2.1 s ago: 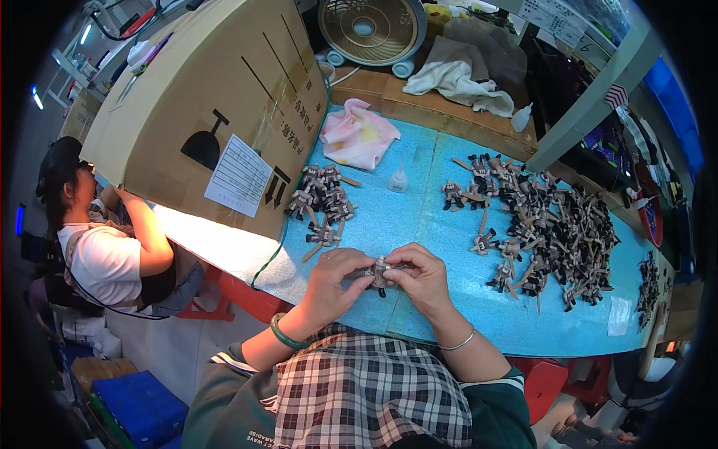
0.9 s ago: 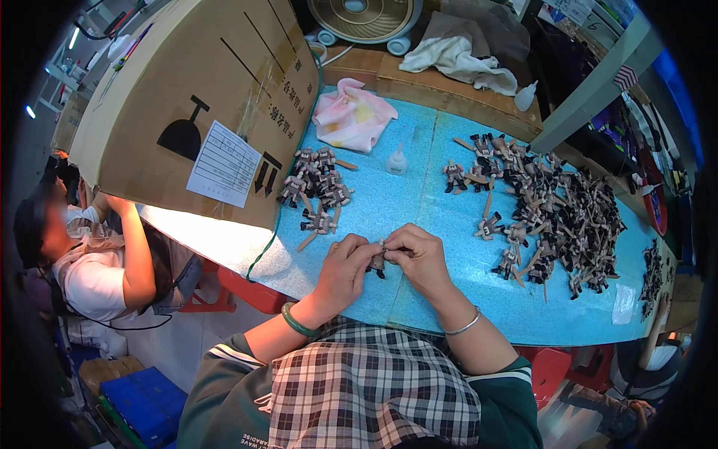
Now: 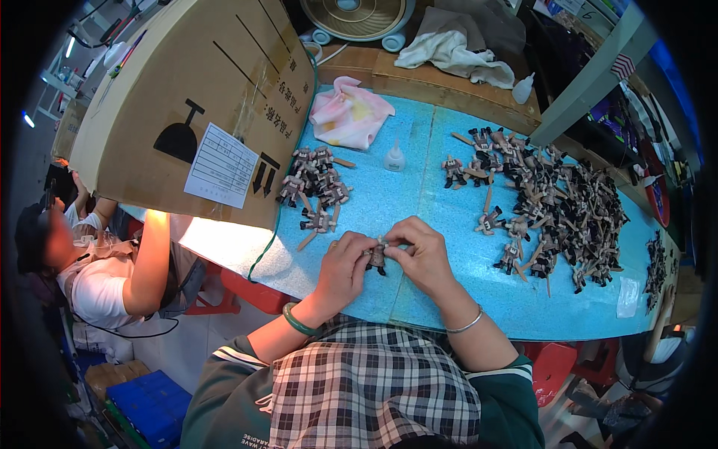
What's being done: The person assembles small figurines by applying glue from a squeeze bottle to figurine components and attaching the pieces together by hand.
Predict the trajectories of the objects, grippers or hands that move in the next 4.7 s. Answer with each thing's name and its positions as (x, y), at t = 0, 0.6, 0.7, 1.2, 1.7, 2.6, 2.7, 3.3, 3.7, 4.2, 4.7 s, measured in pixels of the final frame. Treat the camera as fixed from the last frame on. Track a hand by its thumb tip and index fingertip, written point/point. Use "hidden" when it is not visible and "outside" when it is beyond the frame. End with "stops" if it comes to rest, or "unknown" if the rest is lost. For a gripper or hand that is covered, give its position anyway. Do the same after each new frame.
small white glue squeeze bottle: (395, 158) (395, 158) (393, 162) (427, 278) (426, 286) (422, 277) (421, 276) (414, 275) (414, 274) (415, 273) (465, 240)
right hand: (388, 253)/(389, 243) (396, 177)/(418, 141) (399, 173)/(405, 150) (433, 289)/(440, 270) (437, 296)/(435, 281) (442, 295)/(427, 281) (441, 297)/(425, 282) (430, 295)/(420, 288) (430, 293)/(420, 286) (432, 294)/(420, 284) (459, 254)/(469, 227)

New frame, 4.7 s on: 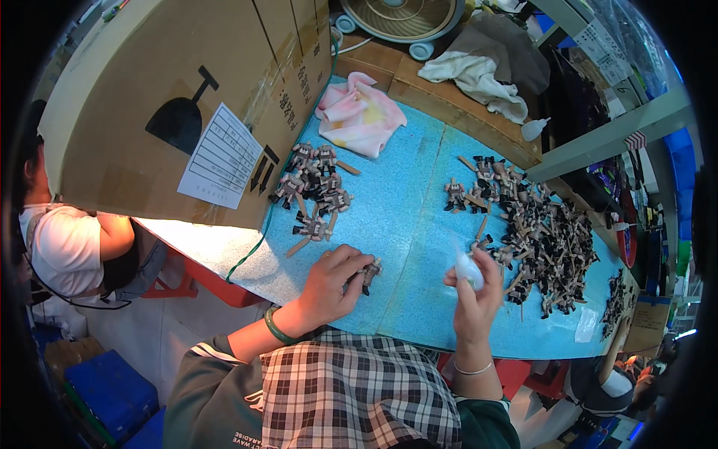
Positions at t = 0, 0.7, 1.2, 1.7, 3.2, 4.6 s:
small white glue squeeze bottle: (468, 271) (400, 201) stops
right hand: (455, 279)/(467, 254) (405, 233)/(412, 210) (379, 275)/(381, 264) stops

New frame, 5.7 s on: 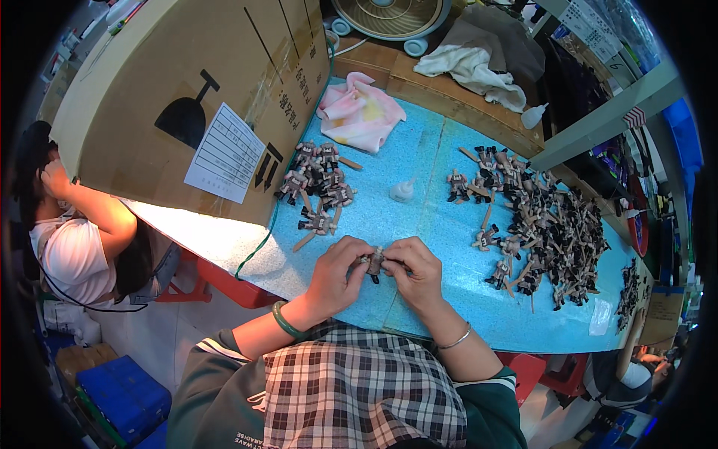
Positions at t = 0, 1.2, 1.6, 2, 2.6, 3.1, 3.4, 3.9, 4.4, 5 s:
grey and black figurine with sword: (375, 264) (378, 265) (373, 268) (372, 268) (376, 260) (388, 274) (388, 279) (297, 234) (286, 200) (296, 198)
left hand: (361, 263)/(367, 251) (365, 266)/(373, 253) (360, 264)/(371, 254) (359, 263)/(371, 253) (363, 265)/(363, 249) (375, 284)/(374, 269) (373, 287)/(378, 279) (310, 243)/(301, 229) (294, 217)/(295, 201) (301, 222)/(307, 200)
right hand: (385, 264)/(385, 254) (388, 260)/(387, 252) (386, 264)/(385, 257) (384, 265)/(387, 258) (383, 264)/(385, 246) (389, 282)/(390, 261) (389, 285)/(391, 271) (394, 270)/(394, 252) (410, 275)/(409, 262) (475, 246)/(475, 229)

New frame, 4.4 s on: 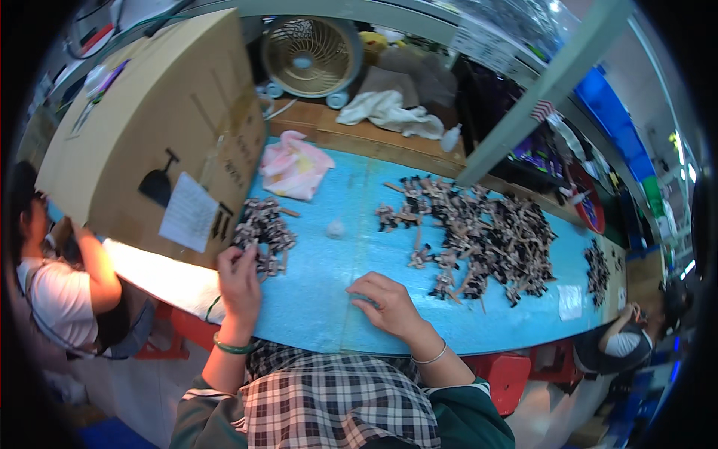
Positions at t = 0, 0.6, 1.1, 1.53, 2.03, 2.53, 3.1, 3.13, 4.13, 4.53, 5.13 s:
small white glue squeeze bottle: (335, 230) (335, 230) (335, 230) (335, 230) (351, 266) (369, 330) (364, 331) stops
grey and black figurine with sword: (421, 258) (416, 258) (335, 288) (302, 281) (297, 288) (306, 291) stops
left hand: (252, 263)/(251, 249) (257, 266)/(259, 247) (335, 302)/(329, 264) (308, 288)/(310, 264) (306, 297)/(302, 276) (319, 299)/(316, 281) stops
right hand: (358, 301)/(354, 290) (417, 267)/(412, 252) (340, 293)/(343, 279) (354, 255)/(356, 236) (351, 271)/(346, 251) (363, 334)/(374, 321) (361, 334)/(367, 324) stops

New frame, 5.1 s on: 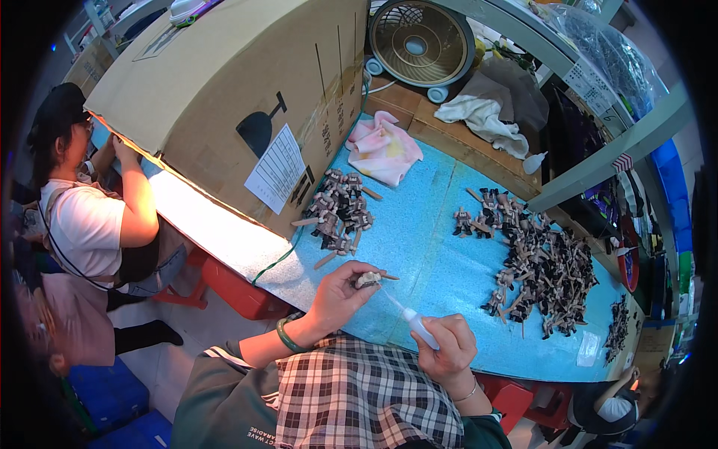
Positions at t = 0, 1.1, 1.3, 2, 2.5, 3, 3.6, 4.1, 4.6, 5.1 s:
grey and black figurine with sword: (368, 280) (373, 282) (374, 281) hidden hidden (383, 283) stops
left hand: (376, 289)/(378, 269) (381, 292)/(381, 273) (382, 291)/(382, 273) (384, 295)/(390, 277) stops

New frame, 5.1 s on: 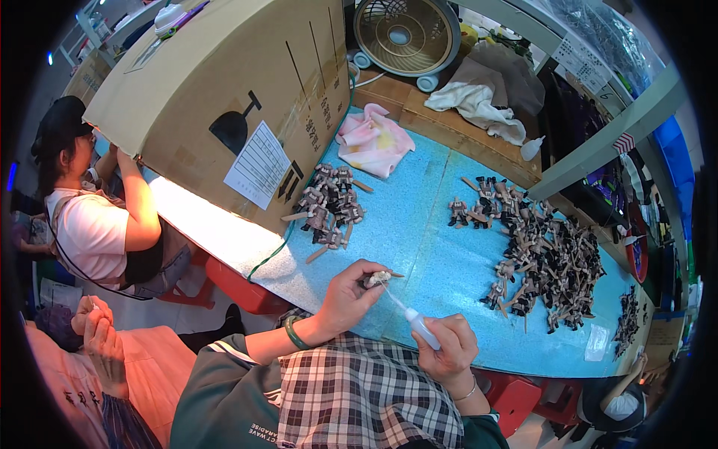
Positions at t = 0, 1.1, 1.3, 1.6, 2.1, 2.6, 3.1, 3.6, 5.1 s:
small white glue squeeze bottle: (423, 329) (425, 324) (426, 324) (428, 324) (432, 208) (413, 190) stops
grey and black figurine with sword: (378, 278) (374, 275) (374, 274) (374, 274) (369, 274) (329, 277) (285, 311) hidden (364, 314)
left hand: (383, 289)/(386, 271) (382, 285)/(381, 266) (381, 286)/(380, 267) (381, 286)/(380, 267) (378, 282)/(377, 267) (340, 284)/(335, 269) (293, 315)/(287, 305) (276, 324)/(269, 316) (363, 318)/(367, 302)

